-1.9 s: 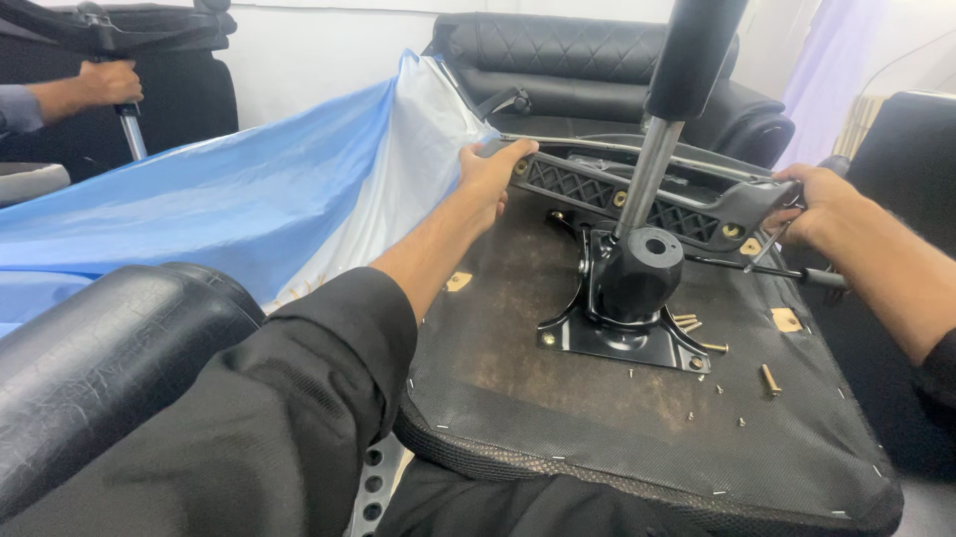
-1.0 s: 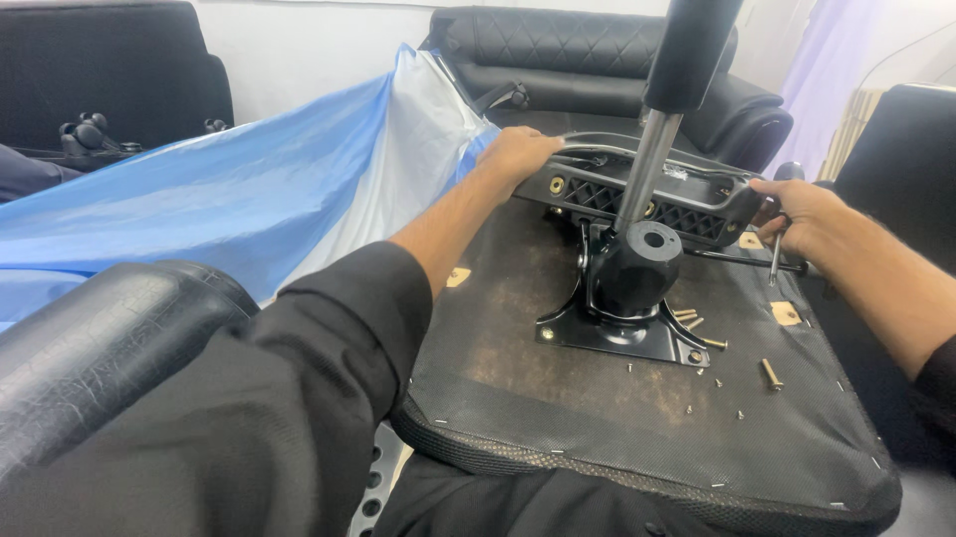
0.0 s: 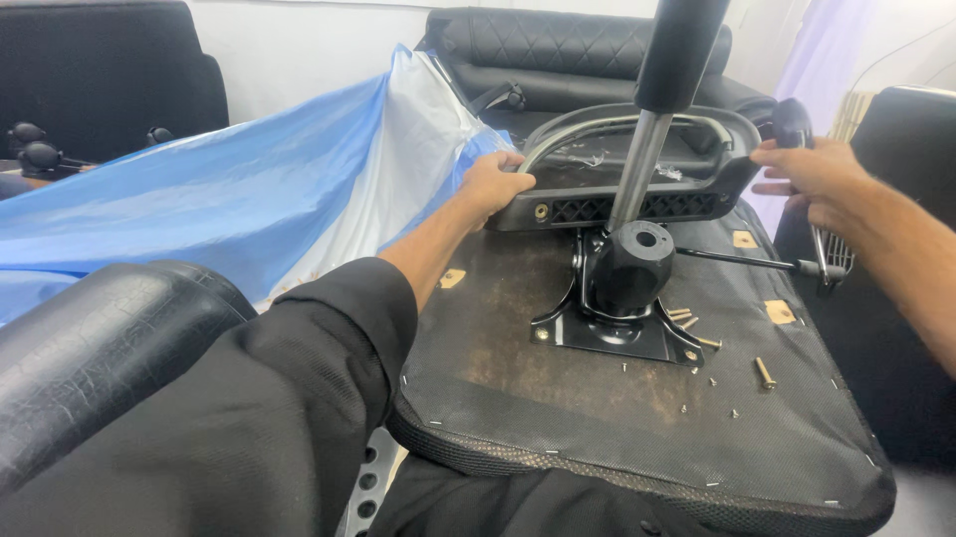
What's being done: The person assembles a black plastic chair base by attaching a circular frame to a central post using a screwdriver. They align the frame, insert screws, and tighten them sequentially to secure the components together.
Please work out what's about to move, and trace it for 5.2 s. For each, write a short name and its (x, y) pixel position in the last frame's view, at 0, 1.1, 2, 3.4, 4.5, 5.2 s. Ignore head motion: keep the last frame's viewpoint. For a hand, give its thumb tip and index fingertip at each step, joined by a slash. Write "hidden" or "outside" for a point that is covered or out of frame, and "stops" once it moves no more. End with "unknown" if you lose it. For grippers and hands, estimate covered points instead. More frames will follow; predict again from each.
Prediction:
black plastic armrest with lattice ribs: (624, 206) (575, 195) (556, 190) (580, 169) (589, 184) (594, 192)
black-handled screwdriver: (804, 172) (725, 197) (727, 200) (770, 205) (753, 177) (736, 188)
thin curved gray trim strip: (612, 119) (574, 95) (615, 180) (677, 194) (669, 223) (669, 223)
left hand: (529, 183)/(522, 162) (501, 131)/(488, 132) (694, 198)/(691, 224) (621, 184)/(617, 178) (582, 207)/(583, 154) (542, 215)/(543, 173)
right hand: (759, 158)/(763, 152) (683, 186)/(685, 168) (681, 188)/(683, 171) (729, 232)/(735, 224) (728, 206)/(726, 194) (710, 207)/(713, 184)

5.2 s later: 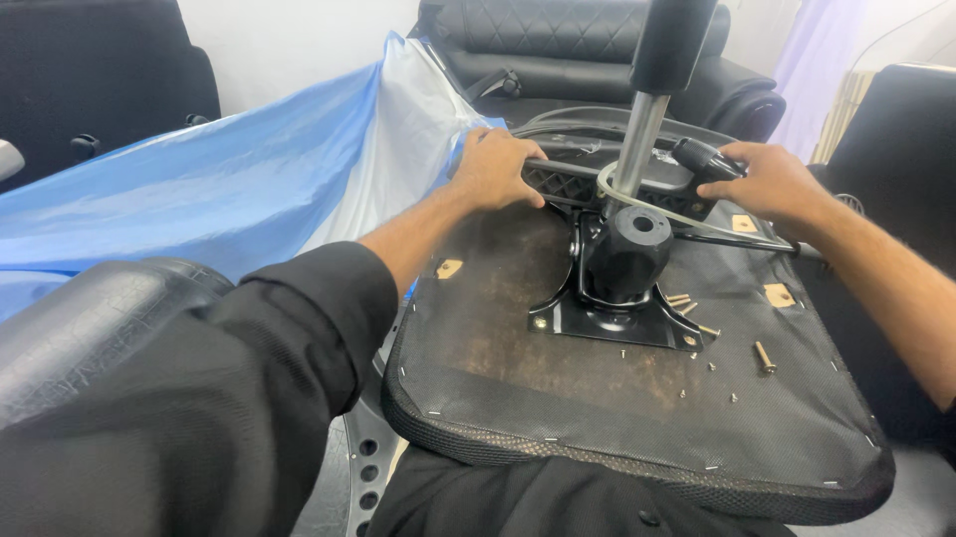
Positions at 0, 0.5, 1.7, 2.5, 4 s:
black plastic armrest frame with round holes: (367, 447) (367, 447) (367, 447) (291, 413) (264, 282)
black-handled screwdriver: (732, 176) (729, 198) (791, 280) (789, 302) (810, 281)
left hand: (538, 205)/(539, 163) (548, 202)/(549, 158) (552, 173)/(541, 139) (369, 376)/(330, 378) (474, 323)/(439, 234)
right hand: (707, 196)/(709, 173) (705, 218)/(707, 195) (734, 267)/(753, 279) (723, 295)/(756, 315) (740, 265)/(757, 282)

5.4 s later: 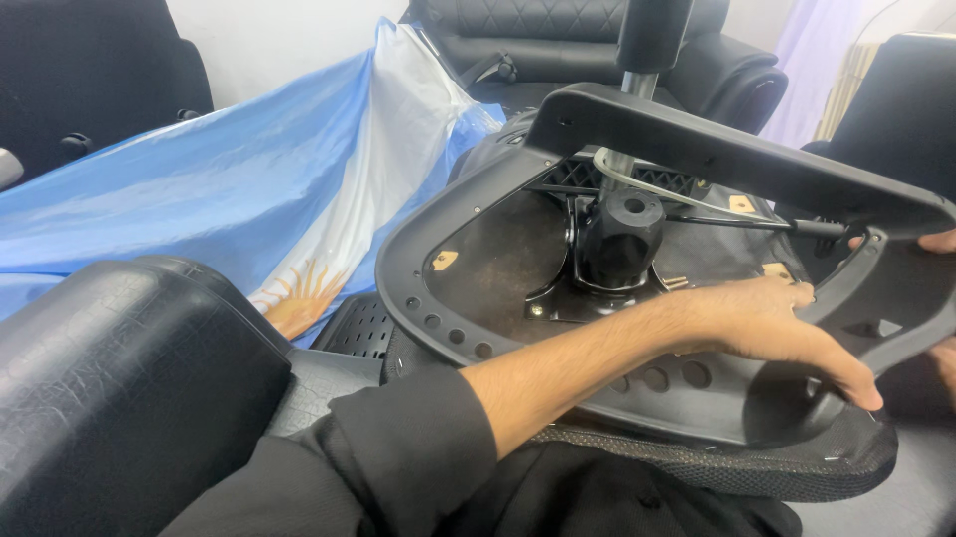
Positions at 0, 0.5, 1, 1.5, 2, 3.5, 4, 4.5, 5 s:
black plastic armrest frame with round holes: (672, 268) (679, 262) (673, 226) (679, 243) (664, 245) (639, 218) stops
black-handled screwdriver: hidden hidden hidden hidden (837, 271) (838, 258) (830, 261) (832, 279) (827, 254)
left hand: (854, 402)/(799, 322) (508, 146)/(480, 104) (498, 140)/(494, 156) (495, 162)/(488, 170) (498, 168)/(485, 171) (600, 258)/(586, 190) (593, 392)/(654, 300) (595, 390)/(663, 311) (607, 399)/(663, 300)
right hand: (898, 234)/(859, 251) (873, 237)/(832, 256) (895, 178)/(848, 204) (904, 190)/(847, 214) (908, 242)/(876, 216) (859, 238)/(877, 229) (882, 234)/(886, 217) (846, 255)/(865, 244) (770, 268)/(797, 229)

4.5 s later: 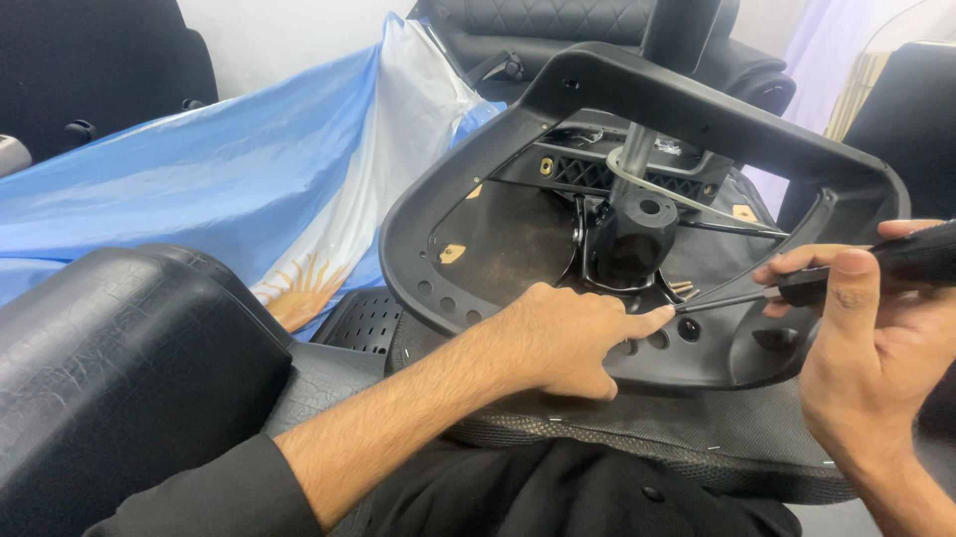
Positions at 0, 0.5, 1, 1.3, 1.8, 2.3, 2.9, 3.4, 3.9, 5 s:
black-handled screwdriver: (836, 279) (833, 255) (832, 249) (830, 250) (827, 255) (834, 252) (831, 245) (832, 241) (827, 223) (824, 237)
left hand: (598, 387)/(667, 310) (609, 396)/(666, 299) (652, 403)/(659, 299) (650, 403)/(657, 298) (651, 406)/(657, 299) (652, 405)/(657, 302) (656, 405)/(658, 298) (656, 403)/(664, 302) (656, 405)/(663, 301) (671, 334)/(648, 333)
right hand: (851, 256)/(869, 246) (776, 267)/(804, 230) (754, 277)/(774, 250) (750, 279)/(769, 266) (770, 291)/(767, 262) (770, 292)/(779, 254) (781, 287)/(774, 247) (766, 278)/(784, 234) (774, 264)/(783, 224) (770, 284)/(770, 226)

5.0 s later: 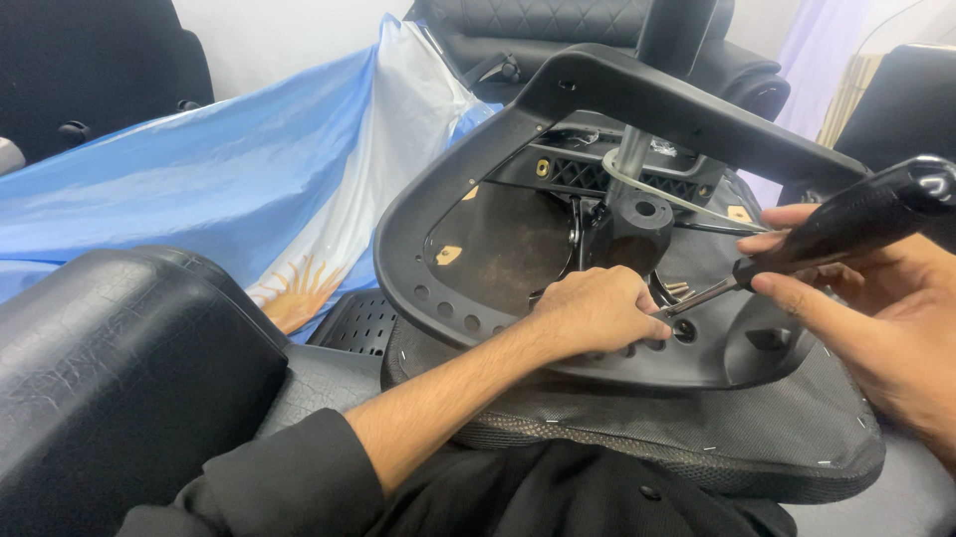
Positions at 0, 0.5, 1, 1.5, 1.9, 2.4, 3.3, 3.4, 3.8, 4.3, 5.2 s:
black-handled screwdriver: (817, 242) (818, 246) (819, 250) (821, 256) (824, 264) (832, 255) (825, 254) (825, 256) (825, 258) (825, 265) (821, 254)
left hand: (667, 337)/(644, 336) (664, 338)/(647, 344) (665, 339)/(648, 343) (663, 338)/(648, 344) (664, 339)/(649, 333) (664, 337)/(663, 304) stops
right hand: (764, 288)/(764, 230) (762, 285)/(764, 255) (779, 294)/(773, 254) (770, 286)/(779, 253) (783, 294)/(777, 235) (785, 291)/(792, 246) (782, 289)/(796, 240) (776, 288)/(799, 248) (791, 286)/(806, 223) (795, 289)/(806, 233) (775, 278)/(795, 261)

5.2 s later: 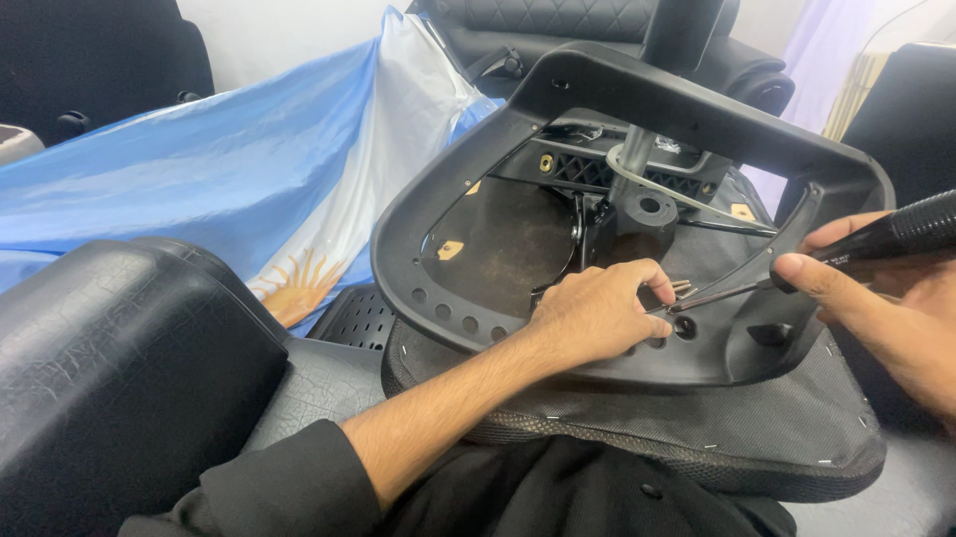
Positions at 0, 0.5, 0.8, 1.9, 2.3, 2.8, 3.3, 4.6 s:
black plastic armrest frame with round holes: (635, 218) (636, 220) (637, 231) (634, 238) stops
black-handled screwdriver: (829, 255) (827, 258) (828, 265) (826, 235) (827, 218) (829, 218) (824, 217) (828, 244)
left hand: (664, 336)/(661, 304) (666, 337)/(666, 306) (671, 334)/(667, 316) (675, 337)/(665, 327) (675, 336)/(664, 328) (680, 332)/(666, 329) (682, 333)/(665, 327) (634, 323)/(625, 327)
right hand: (781, 278)/(802, 261) (790, 275)/(800, 256) (798, 282)/(807, 255) (798, 263)/(807, 210) (782, 262)/(792, 228) (784, 245)/(797, 209) (780, 253)/(797, 208) (804, 256)/(861, 216)

